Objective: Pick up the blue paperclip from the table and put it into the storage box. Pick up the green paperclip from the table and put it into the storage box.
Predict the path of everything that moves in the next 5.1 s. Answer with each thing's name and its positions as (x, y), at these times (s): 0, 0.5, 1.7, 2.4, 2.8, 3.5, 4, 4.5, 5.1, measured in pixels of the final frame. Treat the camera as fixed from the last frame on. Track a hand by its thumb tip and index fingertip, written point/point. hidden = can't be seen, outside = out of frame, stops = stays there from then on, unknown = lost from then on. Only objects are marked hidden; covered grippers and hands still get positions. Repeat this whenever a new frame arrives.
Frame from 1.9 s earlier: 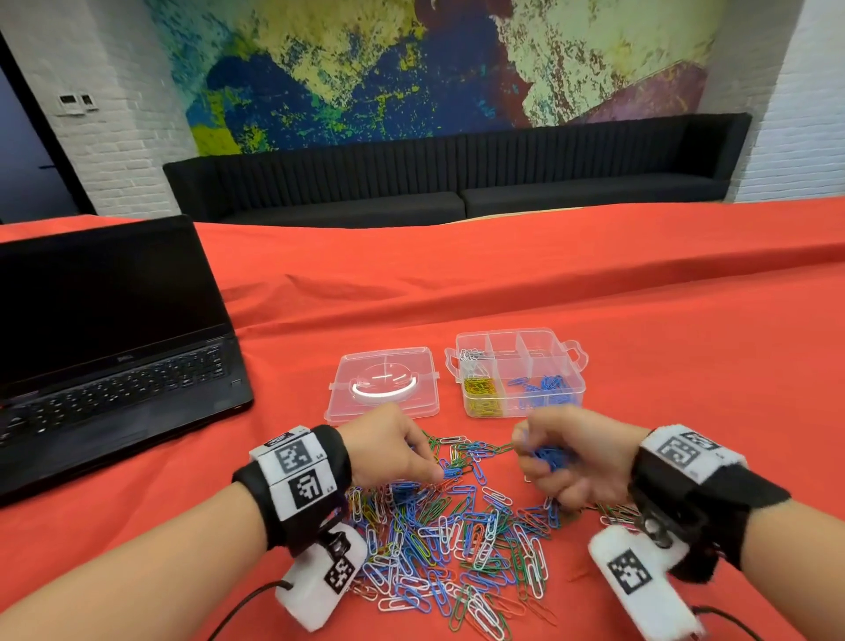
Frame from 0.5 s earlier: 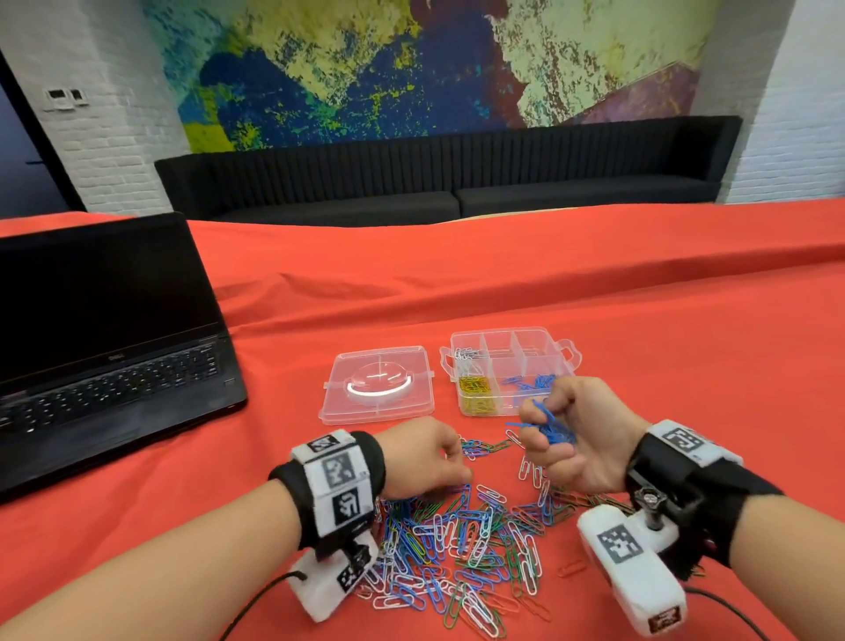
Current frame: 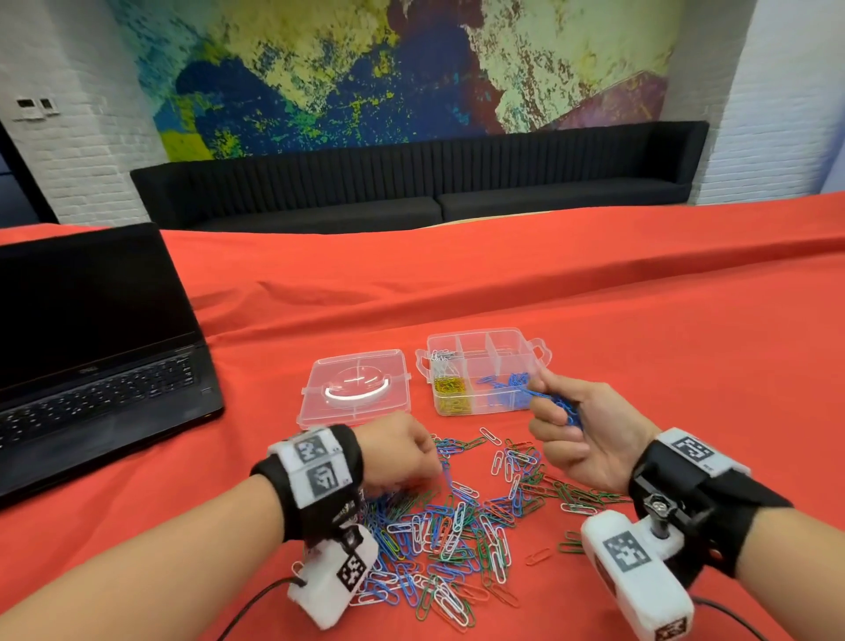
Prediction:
bunch of blue paperclips: (565, 408) (549, 454) hidden hidden (544, 345) hidden hidden hidden hidden
bunch of blue paperclips: hidden (389, 432) hidden hidden (482, 344) hidden hidden hidden hidden
left hand: (438, 469)/(434, 477) (422, 407)/(408, 418) (464, 490)/(465, 488) (486, 361)/(480, 375) (481, 333)/(485, 332) (468, 309)/(481, 311) (512, 407)/(513, 410) (567, 489)/(567, 488) (563, 484)/(573, 476)
right hand: (534, 376)/(538, 388) (516, 473)/(521, 487) (521, 457)/(548, 446) (519, 355)/(523, 353) (544, 315)/(526, 324) (546, 308)/(516, 306) (596, 393)/(583, 392) (619, 497)/(616, 503) (648, 534)/(642, 525)

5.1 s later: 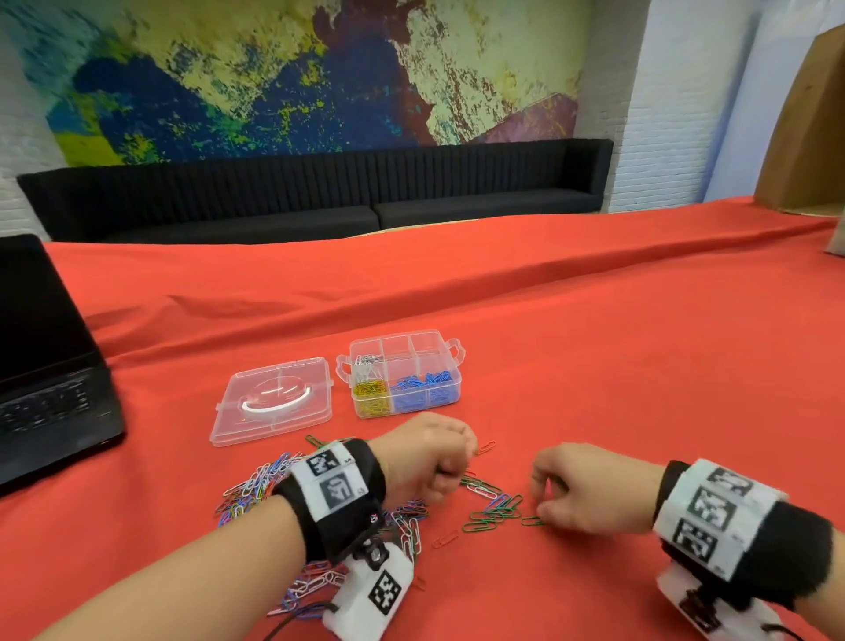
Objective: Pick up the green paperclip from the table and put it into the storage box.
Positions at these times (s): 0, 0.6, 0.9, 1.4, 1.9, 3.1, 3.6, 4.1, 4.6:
bunch of green paperclips: hidden (560, 470) hidden hidden hidden hidden hidden hidden (542, 463)
bunch of green paperclips: hidden hidden (431, 463) (426, 441) (422, 421) hidden hidden hidden hidden
left hand: (462, 469)/(469, 460) (469, 499)/(468, 498) (450, 418)/(438, 446) (472, 531)/(464, 525) (428, 399)/(426, 422) (429, 428)/(438, 441) (449, 464)/(425, 484) (440, 488)/(431, 479) (424, 473)/(420, 488)
right hand: (540, 505)/(534, 497) (543, 445)/(546, 452) (503, 514)/(510, 510) (538, 528)/(545, 537) (531, 535)/(536, 532) (487, 467)/(497, 478) (505, 466)/(522, 476) (501, 472)/(511, 471) (514, 458)/(522, 461)

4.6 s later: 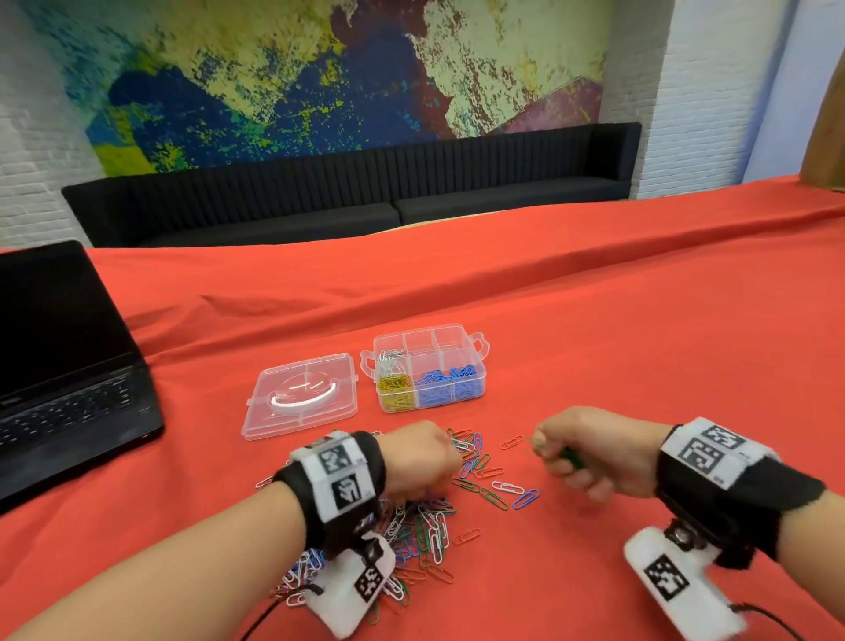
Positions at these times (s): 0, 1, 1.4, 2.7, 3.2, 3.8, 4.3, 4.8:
bunch of green paperclips: (572, 457) hidden hidden (517, 429) hidden hidden (535, 416) hidden
bunch of green paperclips: hidden hidden (402, 402) hidden (404, 403) (411, 407) (417, 410) (426, 412)
left hand: (450, 467)/(446, 482) (447, 477)/(442, 481) (411, 384)/(411, 390) (451, 426)/(446, 434) (420, 377)/(417, 383) (467, 458)/(465, 439) (434, 406)/(428, 408) (449, 383)/(440, 399)
right hand: (542, 452)/(551, 456) (506, 487)/(512, 503) (506, 444)/(483, 459) (486, 410)/(503, 420) (479, 460)/(501, 456) (510, 445)/(517, 441) (513, 419)/(512, 418) (472, 434)/(491, 440)

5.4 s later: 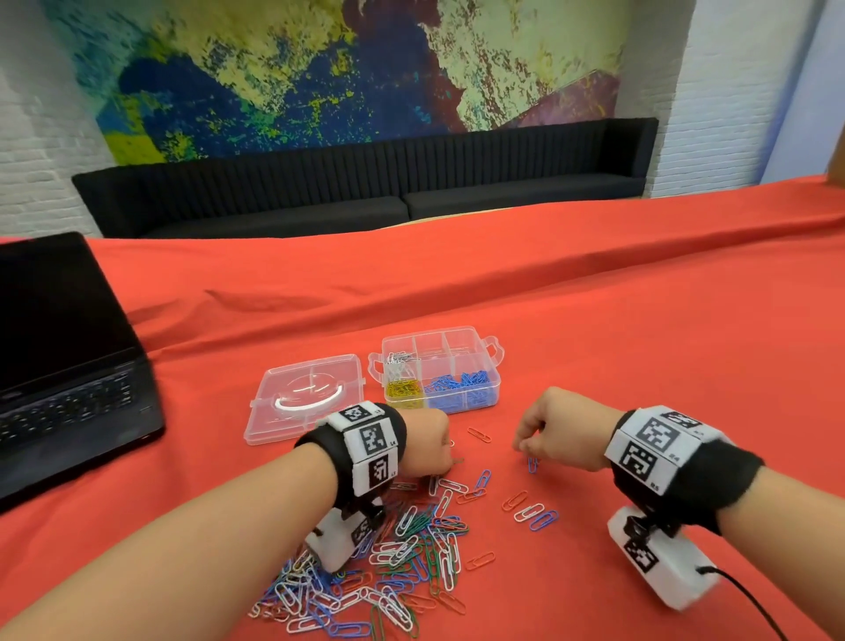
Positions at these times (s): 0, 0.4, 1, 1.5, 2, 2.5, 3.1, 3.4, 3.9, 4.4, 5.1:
bunch of green paperclips: hidden hidden hidden (452, 418) hidden hidden (461, 408) (478, 393) (504, 370) (528, 348) (562, 351)
bunch of green paperclips: (379, 408) (335, 397) hidden hidden (359, 421) (317, 413) hidden hidden hidden hidden (476, 357)
left hand: (442, 451)/(427, 465) (354, 372)/(348, 382) (398, 439)/(393, 445) (377, 430)/(370, 435) (356, 405)/(344, 413) (330, 390)/(320, 403) (388, 445)/(390, 436) (378, 430)/(377, 436) (375, 406)/(370, 407) (432, 330)/(426, 331) (487, 321)/(479, 331)
right hand: (518, 440)/(510, 444) (448, 443)/(429, 448) (447, 440)/(461, 447) (424, 408)/(422, 418) (414, 429)/(426, 436) (421, 436)/(433, 437) (437, 399)/(443, 403) (445, 400)/(441, 407) (470, 384)/(443, 388) (500, 338)/(491, 340) (541, 341)/(533, 338)

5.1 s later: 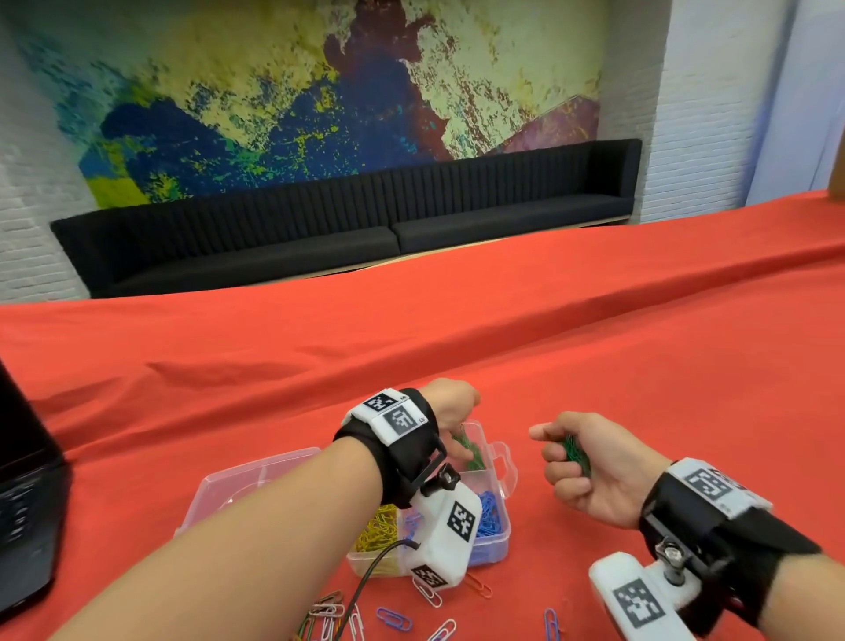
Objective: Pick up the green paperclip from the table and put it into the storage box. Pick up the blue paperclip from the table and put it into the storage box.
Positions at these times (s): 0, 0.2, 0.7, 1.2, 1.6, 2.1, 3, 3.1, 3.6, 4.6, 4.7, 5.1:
bunch of green paperclips: (576, 453) (572, 451) (491, 418) hidden hidden hidden hidden hidden hidden hidden hidden hidden
bunch of blue paperclips: hidden hidden hidden hidden hidden hidden (405, 640) hidden hidden (322, 612) (294, 611) hidden
left hand: (476, 404)/(468, 412) (470, 399)/(463, 413) (380, 447)/(396, 450) (387, 454)/(386, 462) (410, 452)/(396, 461) (433, 484)/(422, 492) (414, 616)/(419, 615) (408, 621)/(398, 632) outside outside/(309, 629) (287, 606)/(287, 620) (372, 564)/(329, 603)
right hand: (546, 437)/(536, 434) (542, 431)/(533, 429) (486, 372)/(477, 383) (462, 380)/(437, 382) (500, 448)/(471, 451) (544, 493)/(522, 505) outside outside outside (439, 636)/(440, 640) (465, 640)/(483, 639) (505, 629)/outside

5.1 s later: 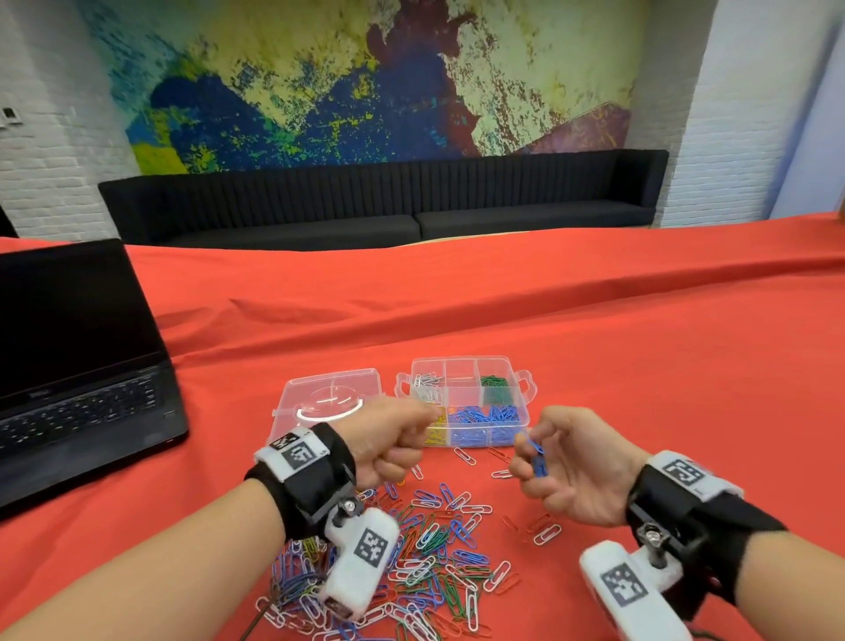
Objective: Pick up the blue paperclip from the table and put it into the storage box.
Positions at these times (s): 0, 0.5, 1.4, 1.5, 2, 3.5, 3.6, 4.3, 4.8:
bunch of blue paperclips: hidden hidden hidden hidden (364, 469) (359, 477) (353, 488) hidden hidden
bunch of blue paperclips: (539, 460) hidden hidden hidden hidden (487, 542) (475, 568) (518, 542) hidden
left hand: (440, 414)/(416, 427) (418, 487)/(407, 499) (436, 496)/(426, 504) (427, 499)/(416, 505) (368, 467)/(366, 449) (376, 440)/(366, 469) (385, 424)/(358, 466) (424, 599)/(425, 583) (413, 573)/(409, 572)
right hand: (533, 441)/(533, 449) (493, 480)/(497, 480) (509, 541)/(516, 526) (512, 542)/(520, 536) (472, 513)/(475, 533) (450, 575)/(423, 555) (442, 599)/(408, 577) (489, 580)/(469, 576) (482, 601)/(470, 595)

